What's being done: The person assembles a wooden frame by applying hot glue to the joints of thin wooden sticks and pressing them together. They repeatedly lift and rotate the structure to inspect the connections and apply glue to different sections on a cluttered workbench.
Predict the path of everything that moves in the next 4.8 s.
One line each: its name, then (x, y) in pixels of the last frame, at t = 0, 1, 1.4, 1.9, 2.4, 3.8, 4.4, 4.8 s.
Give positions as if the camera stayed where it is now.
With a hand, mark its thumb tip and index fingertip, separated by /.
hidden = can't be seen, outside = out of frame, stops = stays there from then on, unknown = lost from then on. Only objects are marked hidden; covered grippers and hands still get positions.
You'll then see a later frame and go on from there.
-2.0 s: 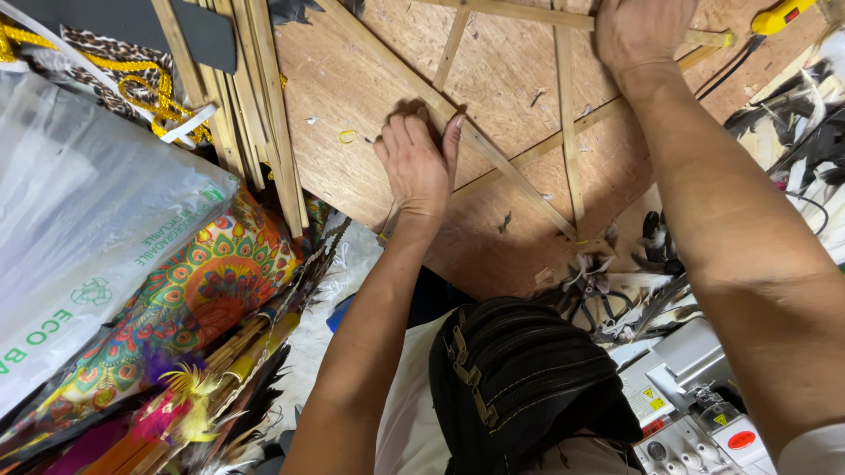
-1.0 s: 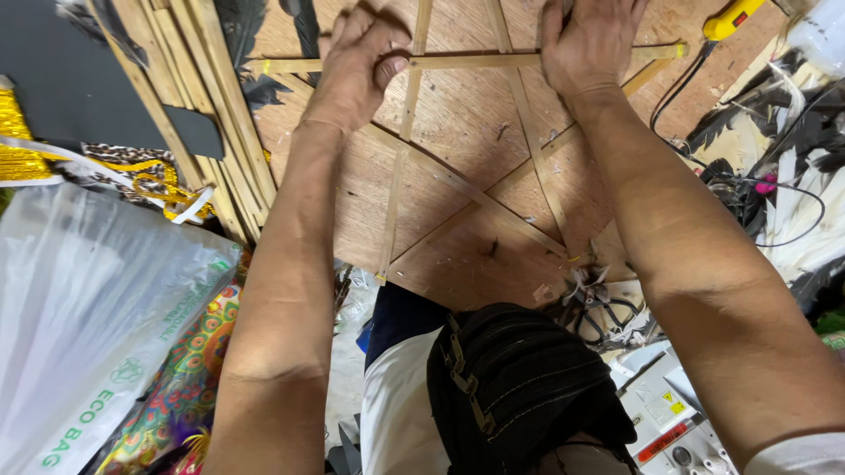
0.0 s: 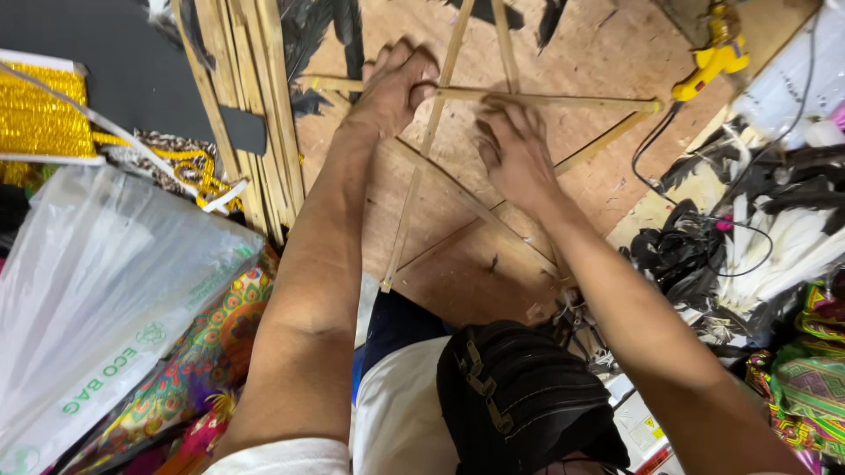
yellow hot glue gun: (716, 59) (716, 59) (716, 59) (716, 59) (712, 57) (564, 217) (567, 232) (561, 223)
translucent glue stick: hidden hidden hidden outside (740, 48) (618, 282) (612, 308) (618, 323)
left hand: (427, 88)/(435, 83) (413, 95)/(431, 77) (414, 95)/(424, 81) (416, 91)/(426, 81) (428, 90)/(428, 80) (547, 258)/(573, 267) (557, 274)/(555, 278) (550, 254)/(557, 268)
right hand: (480, 142)/(479, 115) (842, 91)/outside (806, 103)/(812, 93) outside (693, 72)/(698, 81) (627, 319)/(627, 304) (623, 319)/(605, 340) (618, 311)/(606, 311)

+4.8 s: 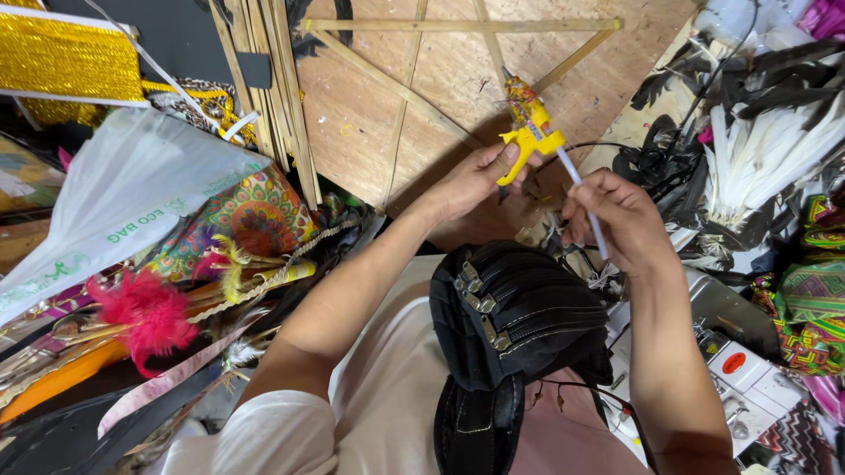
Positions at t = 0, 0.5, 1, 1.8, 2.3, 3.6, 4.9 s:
wooden star frame: (459, 77) (459, 77) (456, 101) (477, 111) (479, 114) (475, 118) (461, 102)
yellow hot glue gun: (531, 125) (578, 118) (530, 79) (555, 52) (545, 58) (544, 61) (690, 85)
translucent glue stick: (582, 201) (622, 185) (630, 92) (635, 72) (617, 74) (609, 85) (750, 162)
left hand: (517, 145)/(529, 165) (519, 126)/(507, 146) (434, 76)/(448, 83) (393, 164)/(403, 168) (383, 187)/(392, 191) (364, 207)/(371, 211) (395, 128)/(398, 136)
right hand: (580, 187)/(571, 192) (561, 106)/(554, 108) (510, 86)/(515, 87) (533, 52)/(528, 80) (523, 53)/(522, 80) (524, 60)/(524, 84) (683, 102)/(654, 113)

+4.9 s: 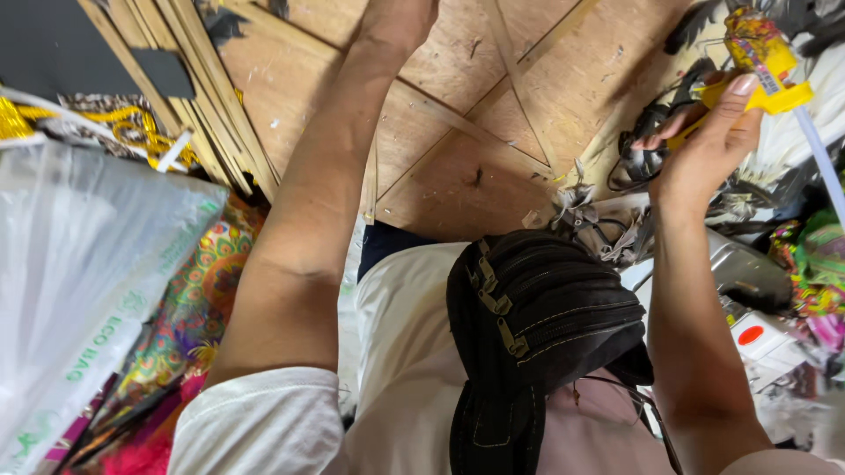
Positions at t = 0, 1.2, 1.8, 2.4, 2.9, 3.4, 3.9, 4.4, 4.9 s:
wooden star frame: (442, 59) (448, 70) (450, 60) (448, 59) (447, 64) (447, 73) (441, 73) (428, 44) outside
yellow hot glue gun: (762, 69) (642, 79) stops
translucent glue stick: (821, 165) hidden hidden (725, 60) (725, 60) (725, 60) (725, 60) (725, 60) hidden
left hand: (365, 113)/(371, 123) (384, 135)/(384, 145) (370, 120)/(369, 132) (347, 110)/(346, 123) (342, 120)/(341, 133) (344, 131)/(343, 144) (363, 69)/(361, 89) (359, 132)/(348, 134) (300, 51)/(300, 12)
right hand: (748, 87)/(700, 87) (549, 148)/(552, 131) (532, 132)/(546, 115) (518, 109)/(533, 67) (518, 110)/(529, 66) (516, 109)/(529, 61) (523, 112)/(528, 68) (523, 114)/(521, 102) (655, 48)/(667, 6)

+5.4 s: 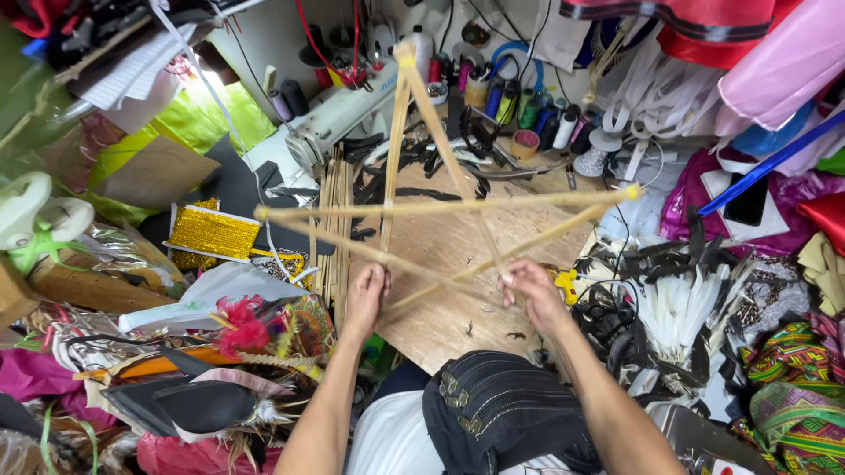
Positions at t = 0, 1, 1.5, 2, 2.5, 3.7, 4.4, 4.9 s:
wooden star frame: (436, 237) outside outside outside hidden outside outside outside
right hand: (507, 275)/(508, 266) outside unknown

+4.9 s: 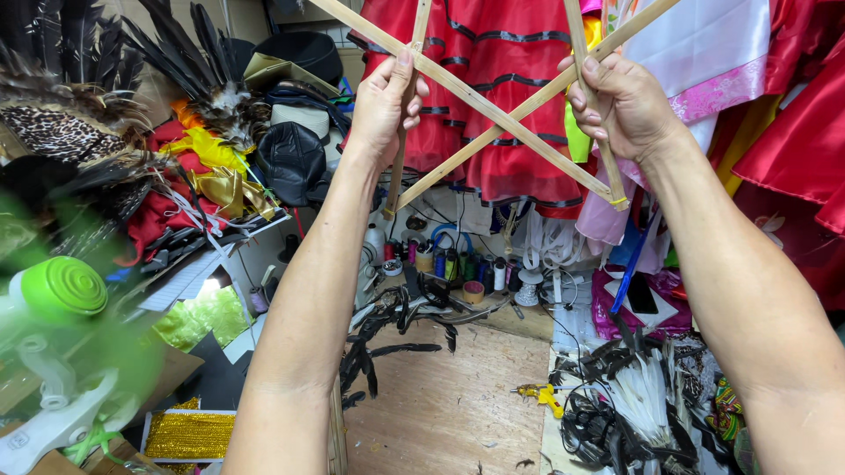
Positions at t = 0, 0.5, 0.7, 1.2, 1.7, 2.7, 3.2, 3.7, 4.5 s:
wooden star frame: (499, 50) (494, 85) (495, 112) (497, 112) (490, 69) (484, 26) (481, 52) (498, 116) (492, 120)
left hand: (408, 54)/(424, 65) (400, 59)/(413, 73) (399, 75)/(404, 84) (396, 74)/(406, 81) (387, 57)/(410, 67) (385, 52)/(407, 68) (393, 15)/(394, 61) unknown
right hand: (583, 64)/(560, 69) (571, 71)/(569, 91) (571, 77)/(570, 87) (567, 84)/(568, 90) (578, 58)/(564, 85) (557, 61)/(564, 74) (555, 107)/(559, 135) (551, 138)/(536, 154) (555, 143)/(539, 156)

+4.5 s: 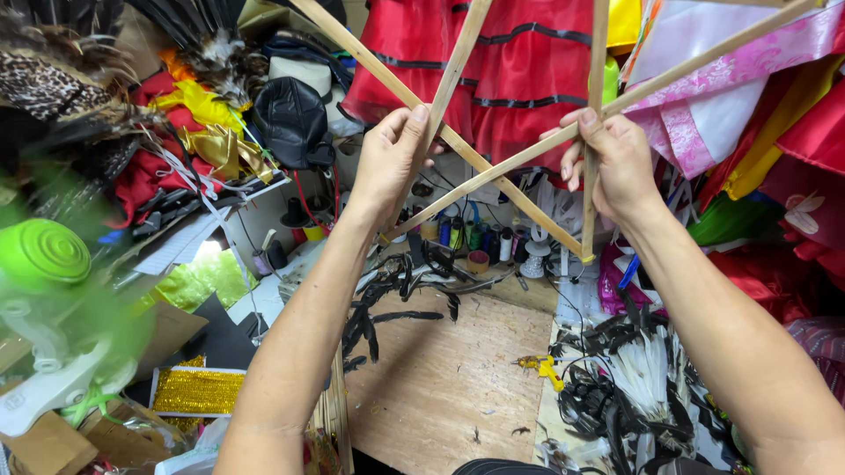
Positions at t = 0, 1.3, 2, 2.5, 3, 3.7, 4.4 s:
wooden star frame: (515, 79) (445, 374) (438, 389) hidden hidden (446, 393) (444, 391)
yellow hot glue gun: (544, 368) (544, 368) (546, 365) (550, 368) (533, 369) (525, 379) (523, 375)
left hand: (421, 105)/(432, 108) (464, 334)/(467, 341) (454, 349)/(442, 363) unknown
right hand: (584, 108)/(564, 123) (491, 409)/(490, 418) (549, 388)/(560, 374) (567, 394)/(565, 383) (544, 392)/(537, 375) (525, 392)/(528, 389) (521, 384)/(529, 387)

